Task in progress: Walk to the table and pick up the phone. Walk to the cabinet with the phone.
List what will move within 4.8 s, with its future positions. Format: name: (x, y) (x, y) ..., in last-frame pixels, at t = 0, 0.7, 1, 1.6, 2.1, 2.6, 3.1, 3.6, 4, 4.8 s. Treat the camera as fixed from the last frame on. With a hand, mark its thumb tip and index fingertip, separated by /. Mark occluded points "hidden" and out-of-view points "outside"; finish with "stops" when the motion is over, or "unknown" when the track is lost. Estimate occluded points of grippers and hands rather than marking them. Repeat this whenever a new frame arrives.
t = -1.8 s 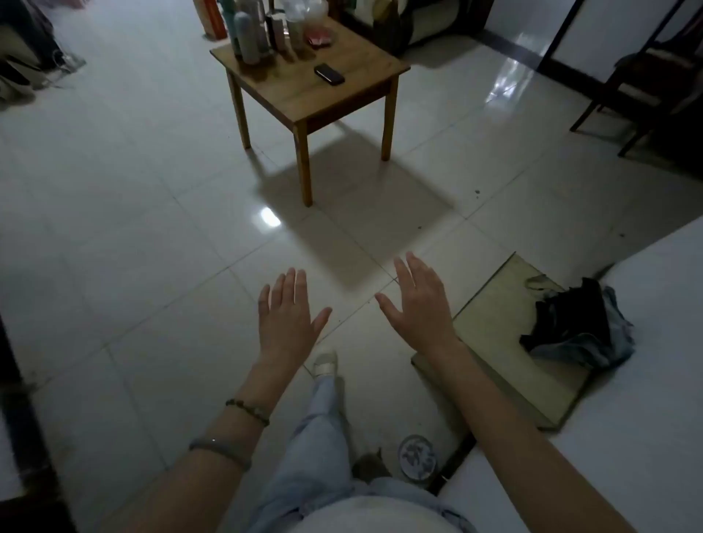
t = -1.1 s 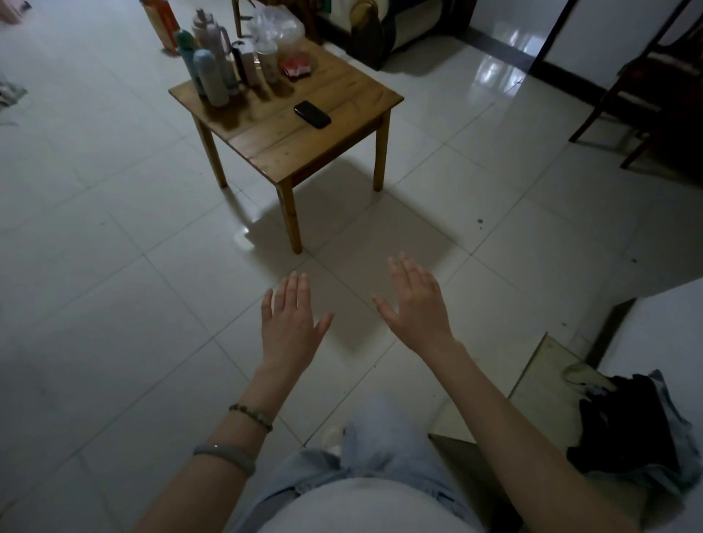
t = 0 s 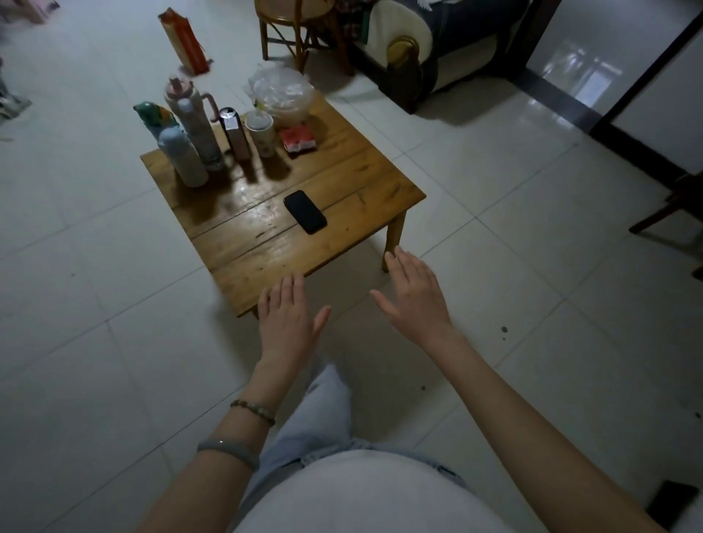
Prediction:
black smartphone: (305, 212) (305, 212) (305, 212) (305, 212) (303, 209) (303, 196) (302, 141) (343, 111) (405, 120) (610, 154)
left hand: (326, 304)/(293, 272) (294, 174)/(266, 159) (285, 170)/(253, 163) (296, 194)/(274, 197) (309, 211)/(292, 209) (297, 198)/(285, 198) (290, 143)/(282, 138) (329, 108)/(326, 98) (387, 112)/(392, 105) (595, 140)/(608, 133)
right hand: (372, 291)/(391, 254) (325, 157)/(333, 132) (314, 149)/(316, 127) (309, 188)/(309, 177) (316, 206)/(309, 199) (314, 188)/(314, 182) (315, 131)/(309, 125) (358, 107)/(355, 99) (419, 124)/(423, 114) (625, 164)/(638, 154)

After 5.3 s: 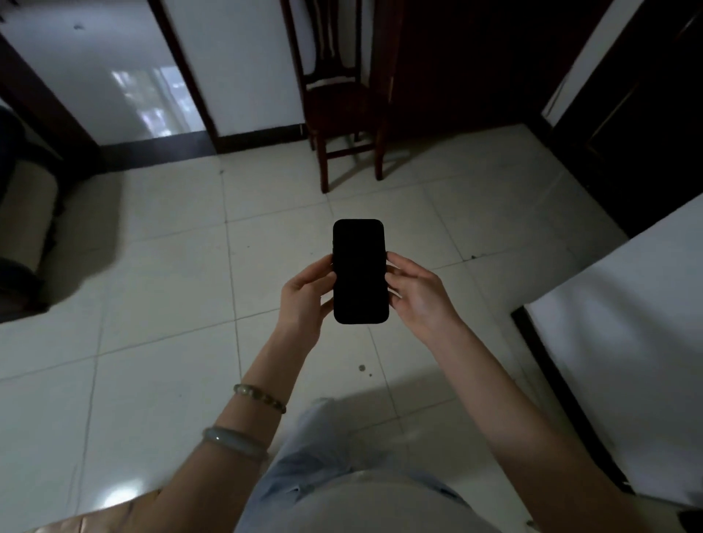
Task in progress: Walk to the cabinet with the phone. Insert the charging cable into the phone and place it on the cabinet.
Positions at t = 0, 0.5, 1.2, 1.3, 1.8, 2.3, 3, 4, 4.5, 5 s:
black smartphone: (360, 271) (416, 157) (473, 66) (483, 53) (522, 4) outside outside outside outside outside
left hand: (333, 280)/(338, 256) (396, 155)/(400, 143) (458, 58)/(463, 51) (470, 45)/(474, 40) outside outside outside outside outside outside
right hand: (383, 279)/(380, 254) (433, 164)/(432, 148) (487, 70)/(486, 57) (497, 56)/(497, 44) (536, 4)/outside outside outside outside outside outside

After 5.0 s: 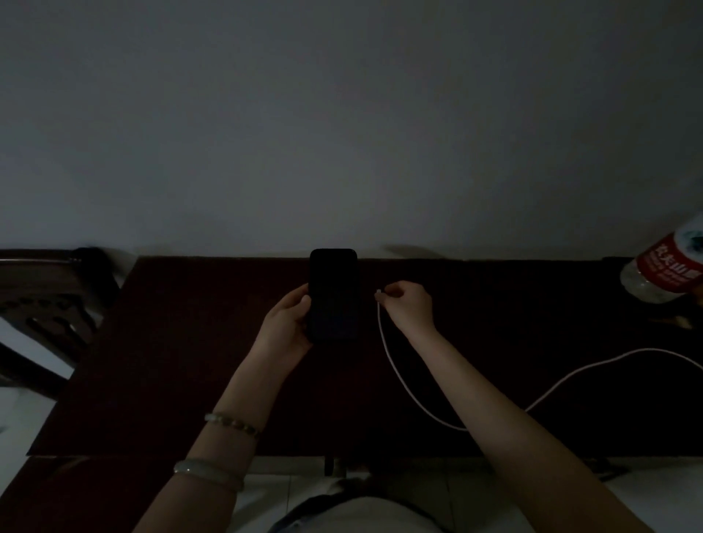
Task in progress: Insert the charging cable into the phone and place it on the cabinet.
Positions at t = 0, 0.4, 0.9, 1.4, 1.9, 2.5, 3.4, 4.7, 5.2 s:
black smartphone: (333, 295) (335, 292) (351, 278) (419, 242) (436, 247) (427, 250) (416, 249) (418, 257) (419, 271)
white charging cable: (546, 393) (541, 399) (549, 392) (593, 376) (592, 378) (592, 382) (587, 381) (582, 384) (590, 378)
left hand: (308, 299)/(316, 282) (309, 296)/(316, 281) (327, 280)/(341, 268) (394, 242)/(405, 242) (412, 242)/(423, 244) (407, 245)/(413, 245) (394, 246)/(405, 244) (396, 256)/(407, 250) (391, 271)/(404, 261)
right hand: (377, 291)/(383, 289) (373, 295)/(378, 291) (405, 278)/(409, 267) (464, 279)/(457, 277) (443, 299)/(440, 304) (444, 302)/(435, 309) (425, 299)/(429, 313) (425, 316)/(422, 326) (445, 277)/(435, 279)

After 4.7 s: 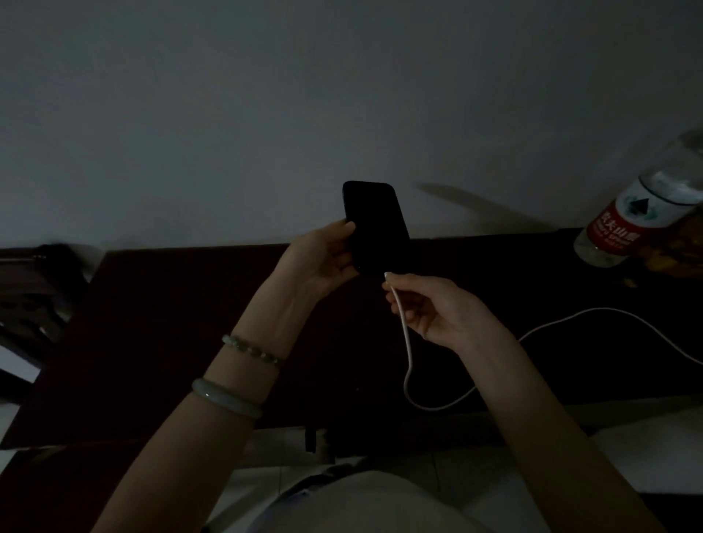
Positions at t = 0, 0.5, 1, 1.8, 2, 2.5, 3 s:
black smartphone: (377, 227) (379, 242) (364, 271) (362, 291) stops
white charging cable: (529, 333) (537, 328) (519, 346) (514, 358) stops
left hand: (356, 229)/(367, 222) (354, 243)/(366, 233) (340, 276)/(348, 266) (336, 290)/(335, 284) (335, 290)/(334, 283) (328, 296)/(333, 286) (331, 300)/(331, 282)
right hand: (384, 279)/(382, 290) (404, 246)/(394, 247) (389, 276)/(384, 272) (386, 294)/(384, 291) (386, 295)/(384, 292) (389, 297)/(384, 292) (384, 308)/(387, 290)

